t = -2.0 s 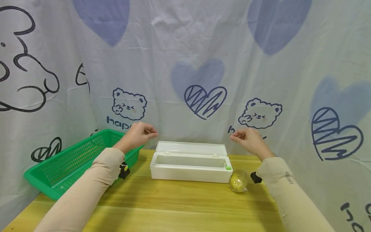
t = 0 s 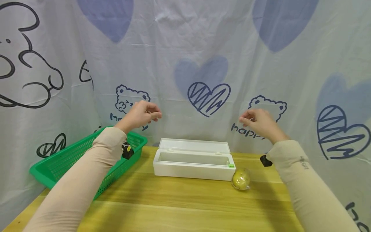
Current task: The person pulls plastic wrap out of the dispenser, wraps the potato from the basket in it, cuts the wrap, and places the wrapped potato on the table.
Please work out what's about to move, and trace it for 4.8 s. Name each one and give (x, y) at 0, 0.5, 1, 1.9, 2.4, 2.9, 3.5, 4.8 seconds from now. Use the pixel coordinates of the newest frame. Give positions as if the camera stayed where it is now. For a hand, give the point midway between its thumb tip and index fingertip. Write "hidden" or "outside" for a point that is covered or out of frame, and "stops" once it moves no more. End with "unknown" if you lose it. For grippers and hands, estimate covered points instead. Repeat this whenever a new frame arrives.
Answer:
clear plastic wrap sheet: (198, 137) (198, 134) (198, 130) (199, 125) (200, 125) (200, 135) (198, 166) (194, 203)
left hand: (162, 116) (161, 110) (161, 104) (161, 95) (158, 99) (151, 117) (143, 167) outside
right hand: (235, 121) (237, 114) (239, 107) (243, 99) (246, 101) (253, 122) (258, 172) outside

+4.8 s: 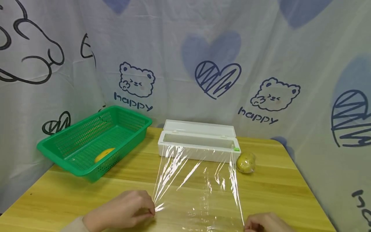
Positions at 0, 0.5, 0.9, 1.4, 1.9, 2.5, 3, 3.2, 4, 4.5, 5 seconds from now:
left hand: (154, 212) (154, 215) (155, 221) (157, 213) (156, 213) (151, 196) (136, 154) (130, 142) (118, 136) (114, 149) (114, 147)

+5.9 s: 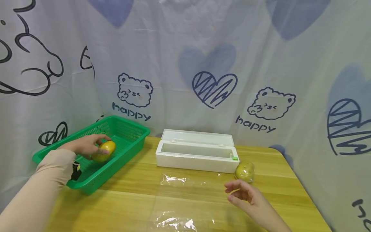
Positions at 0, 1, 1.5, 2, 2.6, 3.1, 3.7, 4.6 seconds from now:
yellow potato: (104, 151) (118, 140) (130, 141) (148, 151) (184, 176) (197, 190) (202, 200) (199, 197)
left hand: (113, 146) (125, 135) (137, 139) (154, 149) (189, 172) (200, 184) (205, 194) (202, 193)

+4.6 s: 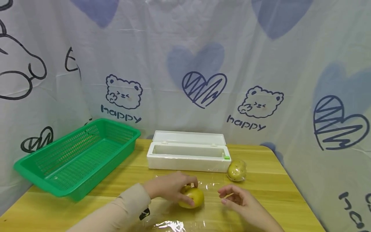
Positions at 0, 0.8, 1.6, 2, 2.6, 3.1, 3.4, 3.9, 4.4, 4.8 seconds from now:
clear plastic wrap sheet: (187, 198) (187, 198) (188, 197) (188, 197) (188, 197) (189, 195) (189, 193) stops
left hand: (194, 193) (193, 196) (149, 222) (147, 226) (147, 223) (146, 217) (146, 210) (151, 195) (153, 190) (153, 193)
right hand: (217, 191) (218, 191) (226, 229) (227, 231) (229, 231) (230, 226) (229, 218) (230, 202) (226, 195) (225, 195)

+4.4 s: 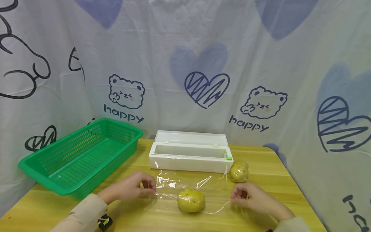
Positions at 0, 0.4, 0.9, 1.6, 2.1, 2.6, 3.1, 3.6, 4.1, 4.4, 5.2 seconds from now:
clear plastic wrap sheet: (191, 190) (191, 190) (190, 191) (191, 190) (191, 191) (191, 190) (191, 189) (191, 187) (191, 186) (191, 186) (191, 181)
yellow potato: (191, 200) (191, 200) (191, 200) (192, 201) (191, 201) (192, 201) (191, 200) (191, 196) (191, 196) (191, 198) (191, 191)
left hand: (155, 190) (155, 192) (154, 191) (185, 201) (184, 201) (183, 201) (183, 199) (184, 195) (186, 195) (186, 196) (185, 187)
right hand: (228, 196) (227, 196) (227, 196) (228, 197) (228, 194) (198, 203) (196, 201) (194, 194) (195, 192) (195, 194) (193, 183)

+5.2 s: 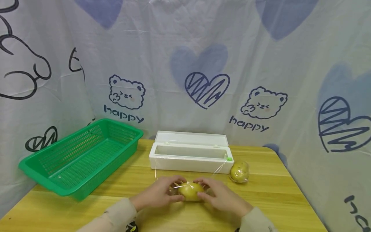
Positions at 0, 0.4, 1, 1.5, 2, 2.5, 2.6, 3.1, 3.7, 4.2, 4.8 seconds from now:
clear plastic wrap sheet: (191, 182) (191, 180) (191, 179) (190, 177) stops
yellow potato: (191, 191) (192, 188) (192, 186) (190, 182) (190, 179) stops
left hand: (185, 187) (186, 181) (185, 178) (185, 175) (185, 177) (185, 177) (185, 177) (185, 176) (176, 173) (170, 168) (178, 169)
right hand: (193, 183) (194, 178) (195, 174) (192, 175) (191, 175) (193, 174) (193, 175) (193, 174) (195, 172) stops

